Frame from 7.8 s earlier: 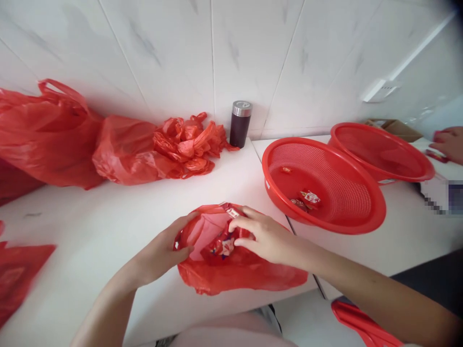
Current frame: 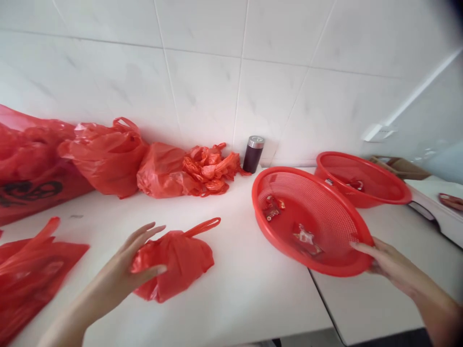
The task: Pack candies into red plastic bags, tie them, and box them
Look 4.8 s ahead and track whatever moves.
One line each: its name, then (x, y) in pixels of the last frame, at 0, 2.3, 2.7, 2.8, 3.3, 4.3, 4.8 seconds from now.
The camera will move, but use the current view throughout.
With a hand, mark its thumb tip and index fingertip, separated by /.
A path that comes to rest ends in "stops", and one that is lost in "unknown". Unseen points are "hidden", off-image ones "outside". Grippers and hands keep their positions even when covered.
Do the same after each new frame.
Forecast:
red plastic bag: hidden hidden hidden hidden (213, 170) (203, 276) (176, 317)
red plastic colander basket: (311, 220) (355, 246) stops
dark red and white candy packets: (307, 239) (227, 222) stops
right hand: (353, 237)/(354, 235) (233, 229)/(235, 231) (215, 172)/(215, 165) (214, 163)/(214, 159) (231, 187)/(231, 194) (229, 262)/(227, 256) (208, 286)/(203, 281)

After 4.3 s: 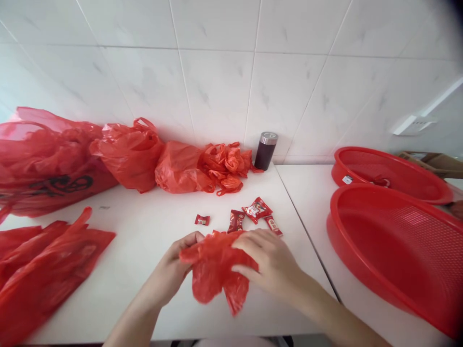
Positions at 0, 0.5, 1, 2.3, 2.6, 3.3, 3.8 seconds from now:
red plastic bag: (217, 267) (192, 302) (197, 284) (213, 309) (207, 312) (219, 285) (219, 280)
dark red and white candy packets: (247, 215) (247, 215) (247, 215) (243, 219) (224, 222) (223, 269) (217, 279)
oblong red wrapped candy: (273, 226) (273, 226) (273, 226) (273, 226) (273, 226) (273, 226) (263, 221)
left hand: (208, 249)/(203, 259) (182, 276)/(184, 278) unknown
right hand: (242, 256)/(240, 250) (222, 277)/(217, 272) (230, 276)/(227, 287) (239, 225)/(245, 199) (224, 232)/(220, 220) (225, 308)/(210, 267) (262, 224)/(257, 218)

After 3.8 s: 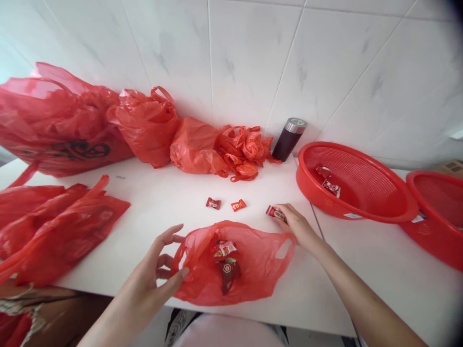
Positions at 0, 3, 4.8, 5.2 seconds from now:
red plastic bag: (230, 265) (217, 233) (122, 196) (122, 196)
handful of red wrapped candies: (328, 180) (328, 180) (333, 176) (348, 184)
left hand: (184, 260)/(181, 232) (239, 209)/(243, 223) unknown
right hand: (275, 215)/(270, 208) (282, 274)/(273, 260) (385, 204)/(389, 209) (403, 216)/(411, 209)

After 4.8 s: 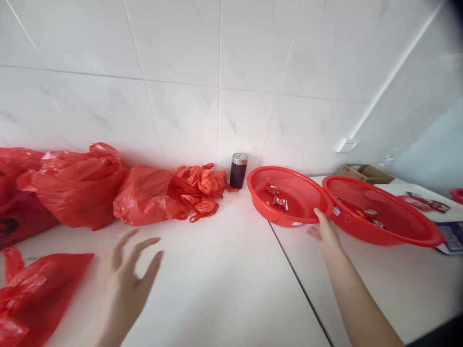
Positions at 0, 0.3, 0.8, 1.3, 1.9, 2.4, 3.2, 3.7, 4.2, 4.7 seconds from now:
red plastic bag: hidden hidden hidden hidden (198, 170) (191, 241) (220, 290) outside outside (202, 342)
red plastic colander basket: (289, 196) (290, 197) (267, 200) (313, 208) (300, 216) stops
handful of red wrapped candies: (276, 198) (281, 204) (241, 235) (230, 243) (230, 243) (230, 243) (230, 243) (230, 243) (223, 230) (203, 242)
right hand: (314, 212)/(319, 215) (321, 221)/(324, 214) (308, 238)/(309, 244) (341, 233)/(350, 242) (284, 255)/(279, 253) (235, 235)/(237, 244) (258, 233)/(271, 247) (238, 242)/(241, 221) (228, 235)/(224, 224) (226, 219)/(222, 229)

